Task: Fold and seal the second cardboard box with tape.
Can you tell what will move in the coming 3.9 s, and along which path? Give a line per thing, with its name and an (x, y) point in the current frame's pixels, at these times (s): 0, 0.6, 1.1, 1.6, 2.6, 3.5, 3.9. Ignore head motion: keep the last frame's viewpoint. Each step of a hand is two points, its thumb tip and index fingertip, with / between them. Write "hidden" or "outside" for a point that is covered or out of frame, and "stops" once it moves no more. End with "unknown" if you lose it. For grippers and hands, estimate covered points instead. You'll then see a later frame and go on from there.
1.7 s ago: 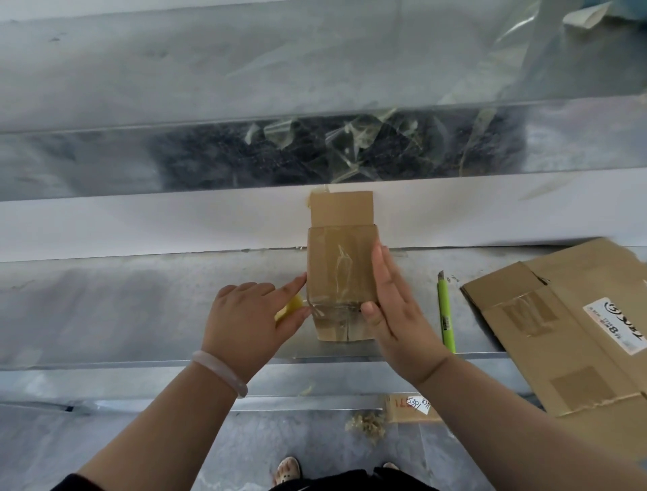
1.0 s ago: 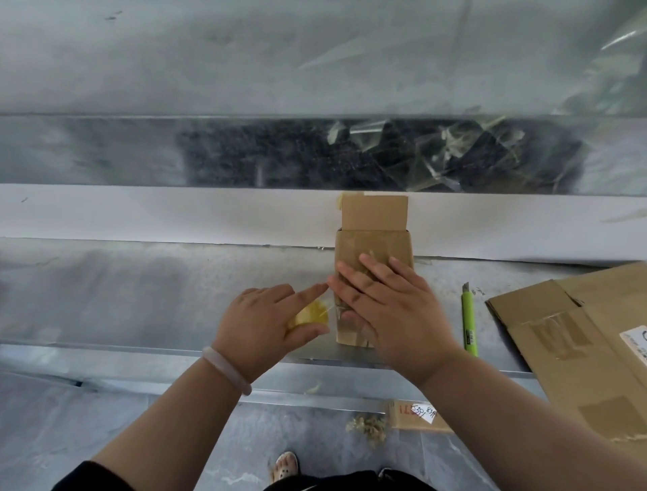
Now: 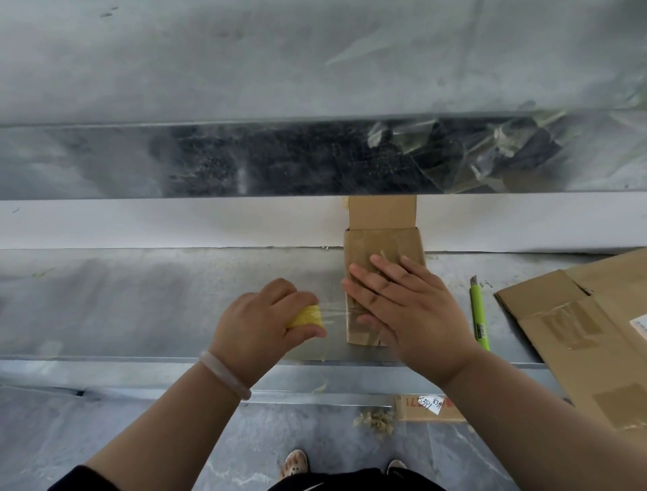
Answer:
small cardboard box: (383, 258) (384, 262) (389, 277) stops
yellow tape roll: (303, 317) (317, 327) (330, 335) (318, 324) (322, 320) (278, 300) (251, 304)
green utility knife: (479, 314) (479, 314) (477, 309) (468, 336) (334, 325) (479, 328) (451, 293)
left hand: (327, 328)/(314, 303) (336, 313)/(342, 315) (342, 311)/(345, 313) (336, 315)/(332, 308) (331, 306)/(329, 308) (286, 286)/(283, 296) (279, 324)/(275, 326)
right hand: (364, 308)/(351, 274) (360, 307)/(351, 273) (475, 334)/(487, 325) (464, 366)/(452, 351) (359, 379)/(359, 327) (477, 355)/(486, 311) (461, 327)/(455, 299)

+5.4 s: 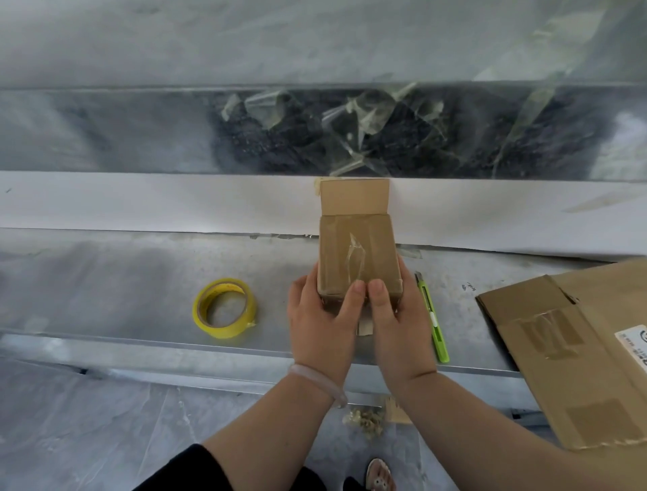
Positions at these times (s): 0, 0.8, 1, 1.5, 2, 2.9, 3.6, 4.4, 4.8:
small cardboard box: (358, 261) (357, 264) (358, 262) (361, 262) (360, 263) (337, 286) (344, 277) (320, 269) (318, 274)
yellow tape roll: (224, 308) (224, 308) (224, 308) (224, 308) (224, 308) (224, 308) (224, 308) (225, 305) (233, 268)
left hand: (362, 284)/(341, 266) (329, 296)/(323, 271) (343, 298)/(338, 276) (349, 293)/(314, 242) (339, 291)/(324, 248) (283, 305)/(308, 294) (308, 285)/(324, 273) (222, 330)/(228, 319) (232, 301)/(235, 282)
right hand: (374, 272)/(382, 246) (406, 276)/(381, 263) (385, 276)/(377, 256) (387, 284)/(399, 238) (386, 289)/(400, 241) (380, 288)/(383, 268) (362, 317)/(349, 280) (322, 327)/(320, 283) (260, 283)/(258, 234)

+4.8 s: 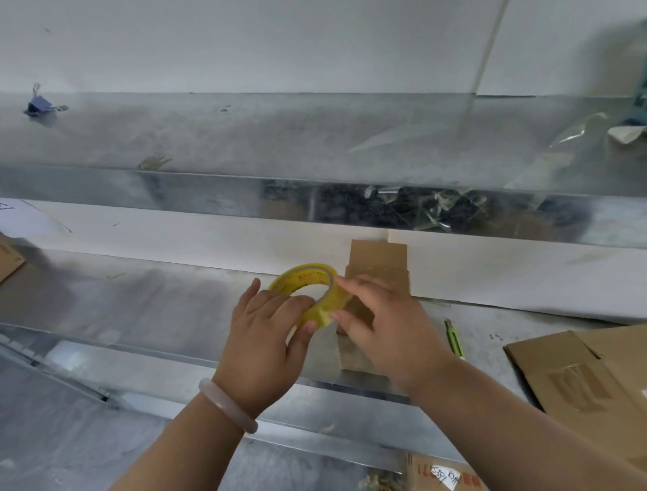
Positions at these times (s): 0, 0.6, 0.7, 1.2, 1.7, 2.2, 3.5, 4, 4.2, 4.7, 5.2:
small cardboard box: (377, 283) (377, 283) (377, 283) (377, 283) (377, 283) (377, 283) (377, 283) (377, 283) (371, 304) (372, 308) (363, 300)
yellow tape roll: (306, 295) (330, 318) (316, 322) (303, 325) (315, 324) (301, 332) (322, 316) (324, 319) (325, 322) stops
left hand: (310, 318)/(311, 304) (344, 340)/(336, 322) (341, 334)/(325, 319) (306, 311)/(294, 319) (312, 315)/(309, 318) (318, 330)/(298, 329) (336, 327)/(342, 303) stops
right hand: (333, 306)/(331, 269) (374, 315)/(360, 299) (377, 318)/(361, 310) (386, 315)/(366, 314) (385, 314)/(387, 323) (408, 325)/(409, 336) (411, 338)/(405, 340) (422, 341)/(429, 322) (398, 328)/(402, 304) (387, 364)/(409, 331) (357, 328)/(355, 308)

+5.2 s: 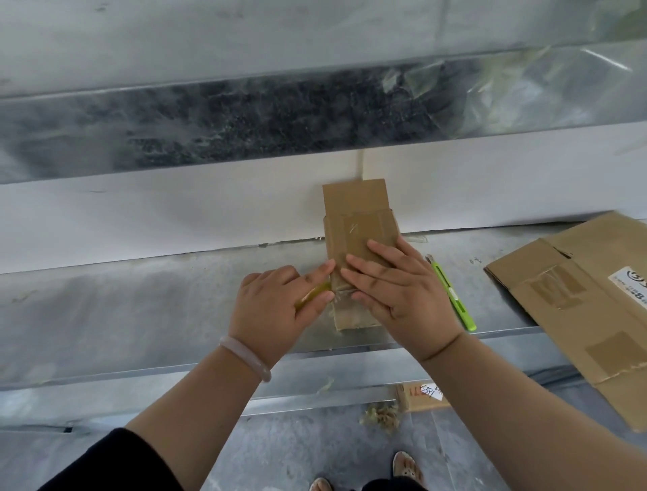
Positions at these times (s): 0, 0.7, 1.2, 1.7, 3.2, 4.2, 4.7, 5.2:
small cardboard box: (361, 253) (360, 246) (362, 246) (362, 248) (370, 264) stops
yellow tape roll: (313, 294) (301, 297) (289, 295) (293, 308) (299, 317) (297, 323) (298, 328) (301, 334)
green utility knife: (454, 297) (454, 297) (454, 297) (454, 297) (321, 308) (325, 306) (356, 333) (326, 330)
left hand: (328, 288)/(330, 260) (310, 296)/(314, 258) (311, 305)/(300, 276) (314, 297)/(315, 297) (310, 299)/(315, 303) (305, 293)/(305, 298) (306, 294)/(305, 302) (311, 300)/(312, 308)
right hand: (354, 285)/(346, 265) (339, 284)/(334, 258) (340, 284)/(335, 259) (340, 287)/(333, 262) (355, 361)/(336, 306) (362, 357)/(349, 307) (354, 359)/(353, 334) (339, 356)/(329, 307)

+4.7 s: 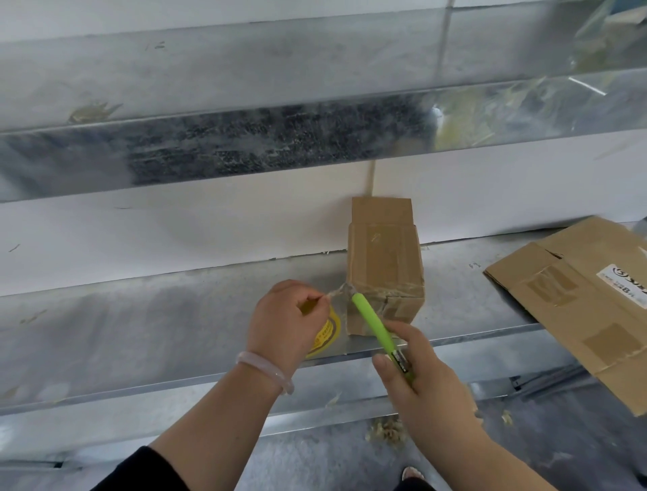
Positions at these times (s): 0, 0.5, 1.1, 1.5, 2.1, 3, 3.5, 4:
small cardboard box: (384, 268) (384, 268) (384, 268) (384, 268) (384, 268) (397, 255) stops
yellow tape roll: (321, 329) (326, 333) (321, 333) (300, 316) (279, 313) (266, 330) stops
green utility knife: (378, 330) (352, 327) (357, 315) (395, 325) (450, 286) (463, 286) stops
left hand: (325, 298)/(324, 306) (331, 303)/(332, 311) (320, 292)/(323, 307) (308, 290)/(305, 299) (297, 318)/(295, 323) (383, 281)/(387, 262) (373, 276)/(362, 268) (386, 277)/(367, 260)
right hand: (377, 354)/(375, 331) (363, 352)/(355, 304) (377, 356)/(375, 308) (402, 364)/(391, 309) (462, 309)/(458, 291) (414, 267)/(412, 251) (439, 271)/(419, 257) (422, 276)/(408, 260)

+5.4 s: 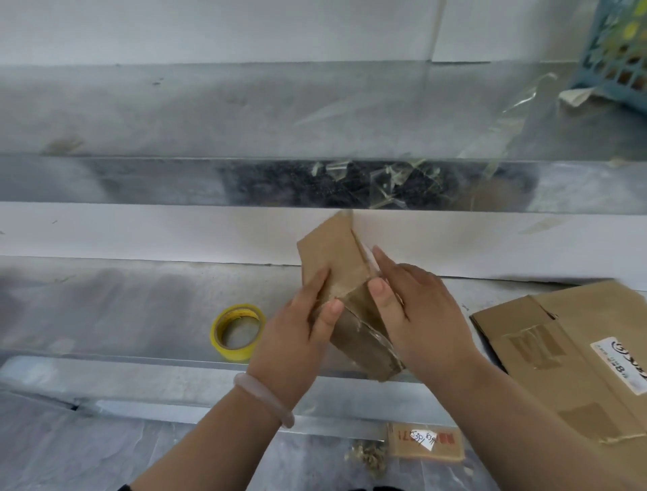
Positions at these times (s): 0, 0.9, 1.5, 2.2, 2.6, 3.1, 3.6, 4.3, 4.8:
small cardboard box: (347, 294) (338, 317) (338, 317) (341, 318) (341, 319) (341, 305) (338, 308) (337, 304) (337, 301)
left hand: (336, 299)/(327, 257) (299, 304)/(289, 273) (307, 304)/(312, 279) (319, 301)/(295, 265) (315, 301)/(288, 266) (306, 319)/(285, 273) (302, 321)/(289, 291) (284, 290)/(296, 285) (293, 307)/(309, 268)
right hand: (380, 275)/(373, 244) (372, 299)/(391, 268) (362, 301)/(368, 270) (365, 300)/(380, 263) (365, 301)/(389, 265) (409, 278)/(398, 270) (375, 336)/(390, 280) (401, 288)/(383, 288) (385, 306)/(364, 263)

